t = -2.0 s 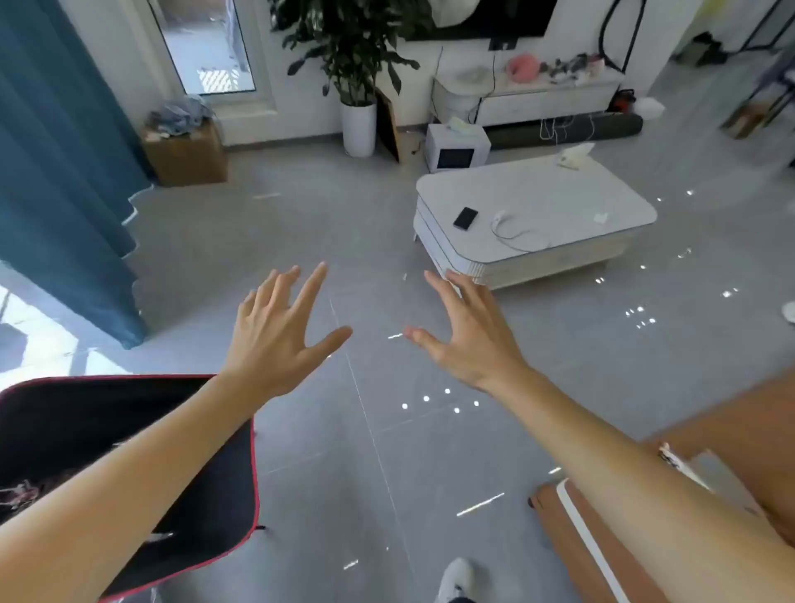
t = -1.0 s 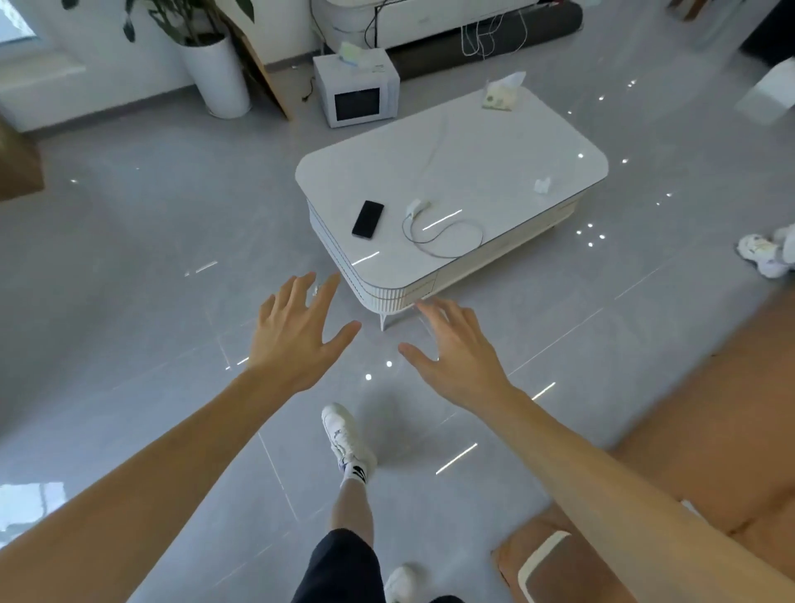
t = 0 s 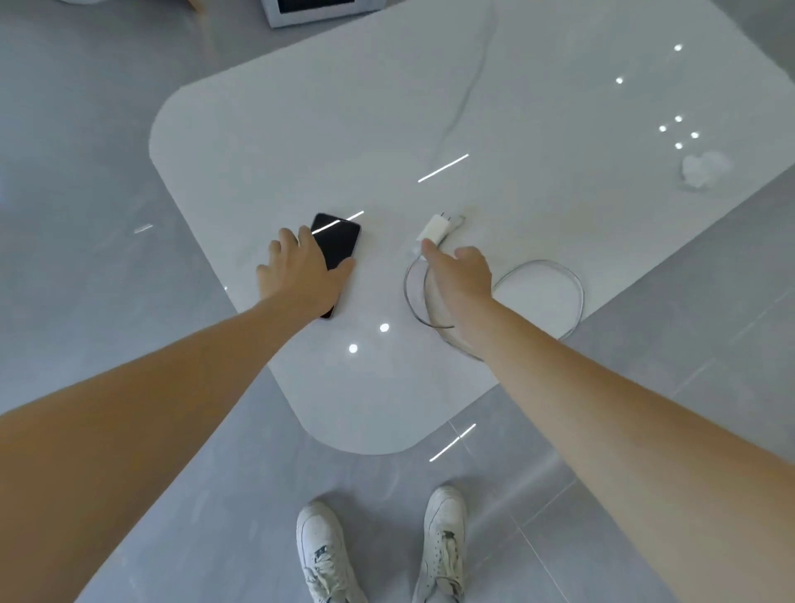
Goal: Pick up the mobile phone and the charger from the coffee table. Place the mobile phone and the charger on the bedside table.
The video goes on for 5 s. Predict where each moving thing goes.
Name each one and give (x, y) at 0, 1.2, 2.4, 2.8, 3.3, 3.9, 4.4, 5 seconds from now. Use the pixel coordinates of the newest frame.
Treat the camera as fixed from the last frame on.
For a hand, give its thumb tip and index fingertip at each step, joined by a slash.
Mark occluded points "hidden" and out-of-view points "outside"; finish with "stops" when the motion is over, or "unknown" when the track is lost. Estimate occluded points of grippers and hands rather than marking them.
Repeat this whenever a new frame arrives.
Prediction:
black smartphone: (333, 249) (334, 263) hidden hidden hidden hidden hidden outside
white charger with cable: (435, 231) (420, 251) hidden hidden hidden hidden hidden hidden
left hand: (348, 258)/(305, 250) (364, 239)/(322, 231) unknown
right hand: (426, 241)/(443, 257) (404, 258)/(430, 241) unknown

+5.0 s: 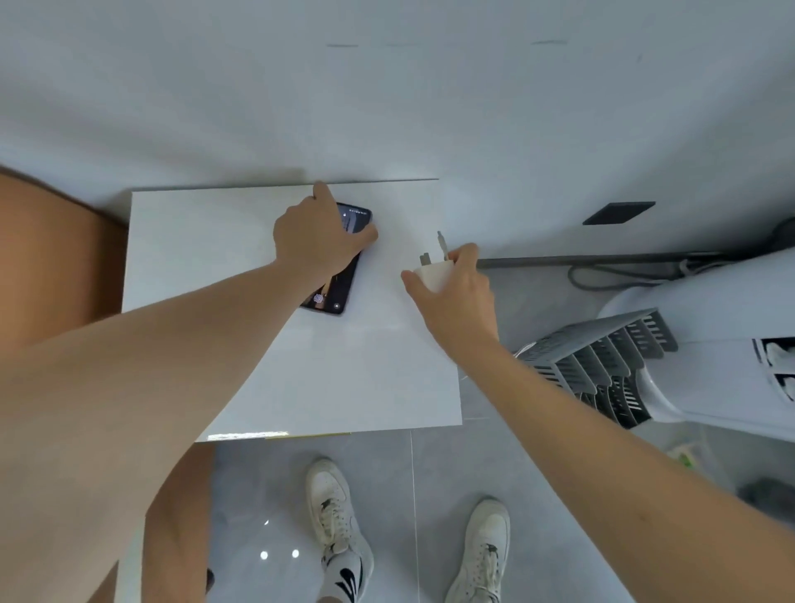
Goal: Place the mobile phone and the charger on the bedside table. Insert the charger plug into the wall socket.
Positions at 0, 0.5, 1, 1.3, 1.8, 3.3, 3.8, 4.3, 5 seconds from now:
black smartphone: (338, 264) (315, 257) (316, 255) (322, 234) stops
white charger with cable: (434, 276) (418, 267) (432, 272) (429, 290) (425, 304) (616, 260) (618, 247) (618, 240) (617, 237)
left hand: (371, 222)/(321, 207) (345, 222)/(295, 196) (343, 210)/(310, 203) (407, 249)/(412, 254) (395, 271)/(397, 275) (547, 242)/(534, 251) (543, 238)/(534, 250) stops
right hand: (408, 270)/(448, 265) (390, 265)/(433, 255) (409, 279)/(443, 259) (401, 298)/(433, 273) (404, 310)/(418, 291) (602, 246)/(621, 239) (605, 230)/(618, 231) (604, 224)/(619, 226) (602, 221)/(617, 225)

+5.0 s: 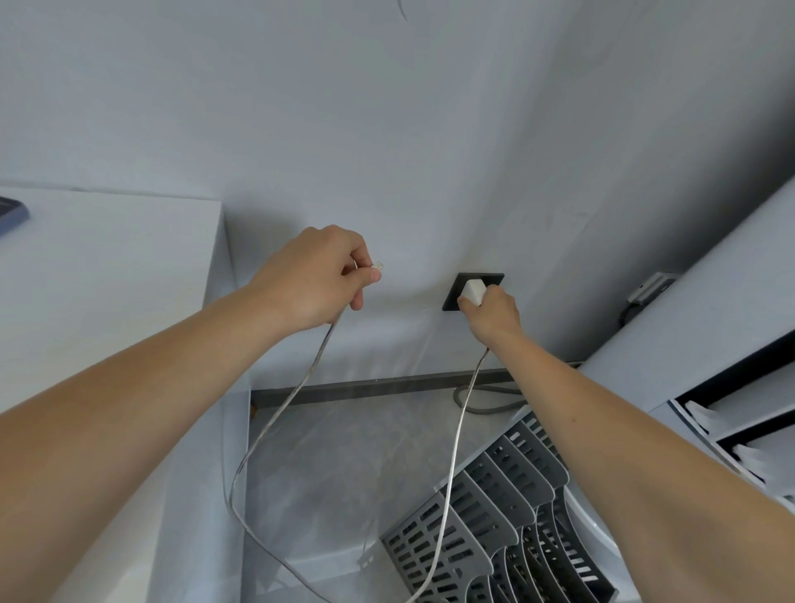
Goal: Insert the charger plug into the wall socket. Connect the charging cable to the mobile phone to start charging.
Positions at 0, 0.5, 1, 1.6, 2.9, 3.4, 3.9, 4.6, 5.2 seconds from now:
black smartphone: (10, 214) (10, 214) (10, 214) (10, 214) (27, 229) (27, 227) (34, 234) (49, 292) (77, 301)
white charger with cable: (473, 292) (472, 296) (484, 315) (465, 335) (470, 352) stops
left hand: (375, 266)/(366, 279) (359, 258)/(347, 271) (305, 270)/(292, 290) outside outside outside outside (62, 241)/outside (47, 249)/outside
right hand: (460, 297)/(478, 305) (453, 295)/(474, 288) (329, 311)/(316, 316) (151, 328)/(140, 354) (28, 329)/(49, 396) (18, 324)/(32, 396) (25, 324)/(31, 396) (11, 416)/(52, 449) outside/(72, 440)

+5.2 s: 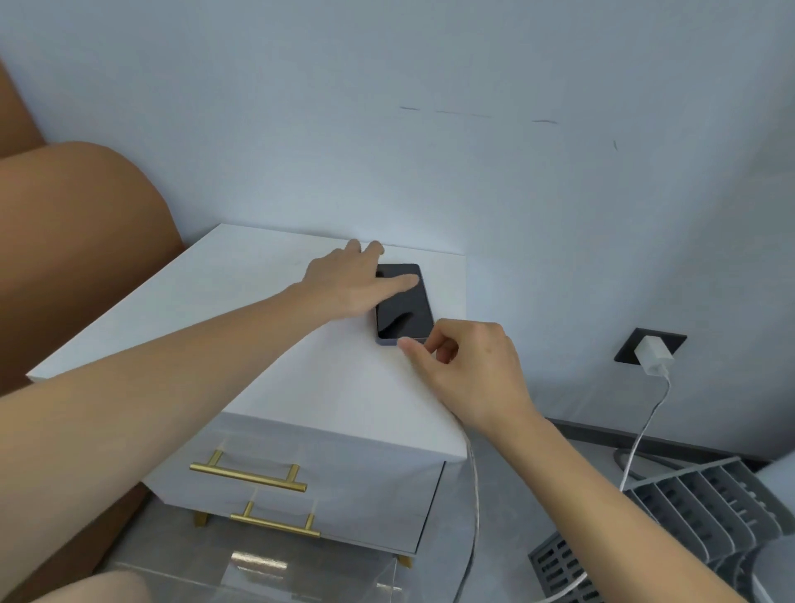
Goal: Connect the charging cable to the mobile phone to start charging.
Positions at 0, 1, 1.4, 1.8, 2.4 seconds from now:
left hand: (413, 275)/(379, 251) (372, 349)/(359, 303) stops
right hand: (404, 341)/(432, 359) (435, 348)/(445, 327) stops

